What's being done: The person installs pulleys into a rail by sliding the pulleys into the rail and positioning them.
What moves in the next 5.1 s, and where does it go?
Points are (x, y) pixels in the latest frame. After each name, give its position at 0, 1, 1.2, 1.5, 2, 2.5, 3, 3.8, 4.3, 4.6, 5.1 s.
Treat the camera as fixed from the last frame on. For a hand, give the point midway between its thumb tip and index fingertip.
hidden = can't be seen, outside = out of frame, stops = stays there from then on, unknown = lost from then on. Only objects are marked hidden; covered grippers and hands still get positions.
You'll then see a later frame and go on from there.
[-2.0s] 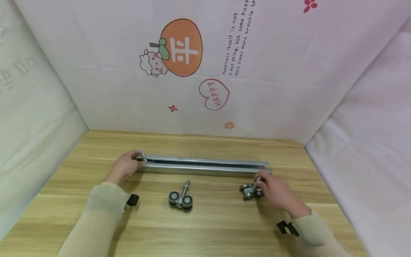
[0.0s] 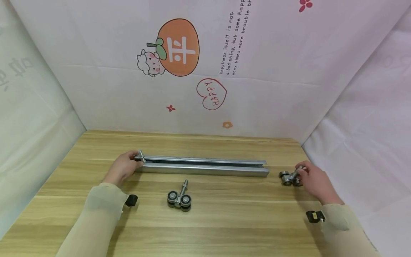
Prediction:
metal four-wheel pulley with bolt: (290, 178) (287, 171) (286, 170) (283, 169) (278, 169) (276, 168) (274, 168) (270, 167) (264, 165) (264, 165) (252, 163)
right hand: (302, 168) (298, 161) (297, 160) (293, 159) (287, 159) (283, 159) (281, 159) (276, 158) (270, 158) (269, 158) (257, 157)

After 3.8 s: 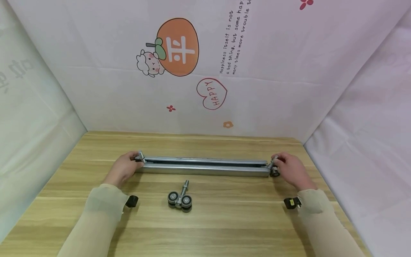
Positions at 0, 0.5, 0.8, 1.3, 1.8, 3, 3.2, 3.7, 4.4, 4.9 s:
metal four-wheel pulley with bolt: (272, 167) (266, 165) (265, 165) (253, 163) (245, 162) (208, 161) (204, 161) stops
right hand: (277, 158) (271, 158) (270, 157) (258, 157) (249, 157) (211, 156) (207, 156) (203, 156) (203, 156) (199, 149)

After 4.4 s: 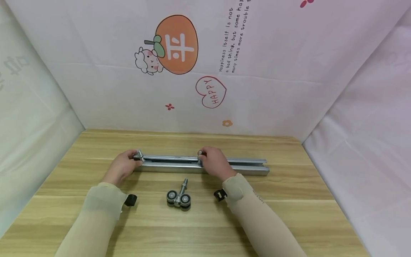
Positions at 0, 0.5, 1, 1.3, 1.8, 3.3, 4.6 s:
right hand: (202, 155) (198, 148) (191, 174) (191, 173) (193, 172) (186, 181) (188, 178)

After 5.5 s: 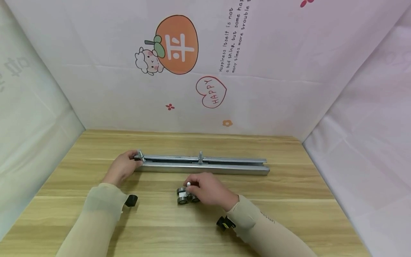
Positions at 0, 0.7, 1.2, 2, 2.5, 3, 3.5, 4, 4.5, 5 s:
metal four-wheel pulley with bolt: (187, 194) (198, 193) (208, 192) (223, 190) (235, 188) (246, 186) (253, 185) (266, 184) (277, 183) (288, 180)
right hand: (189, 188) (200, 185) (210, 184) (227, 182) (239, 179) (251, 178) (259, 177) (272, 175) (284, 174) (296, 170)

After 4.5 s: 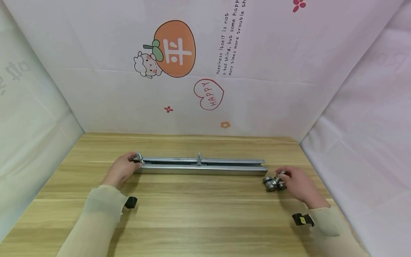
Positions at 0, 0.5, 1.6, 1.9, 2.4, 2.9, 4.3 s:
metal four-wheel pulley with bolt: (274, 183) (286, 180) (289, 171) (283, 170) (279, 170) (276, 169) (272, 168)
right hand: (281, 174) (293, 170) (297, 161) (291, 160) (287, 160) (284, 159) (279, 158)

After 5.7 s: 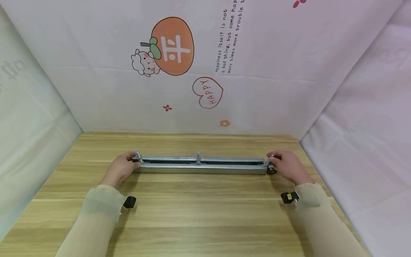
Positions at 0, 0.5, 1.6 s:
metal four-wheel pulley with bolt: (268, 166) (267, 165) (257, 161)
right hand: (273, 157) (271, 157) (262, 156)

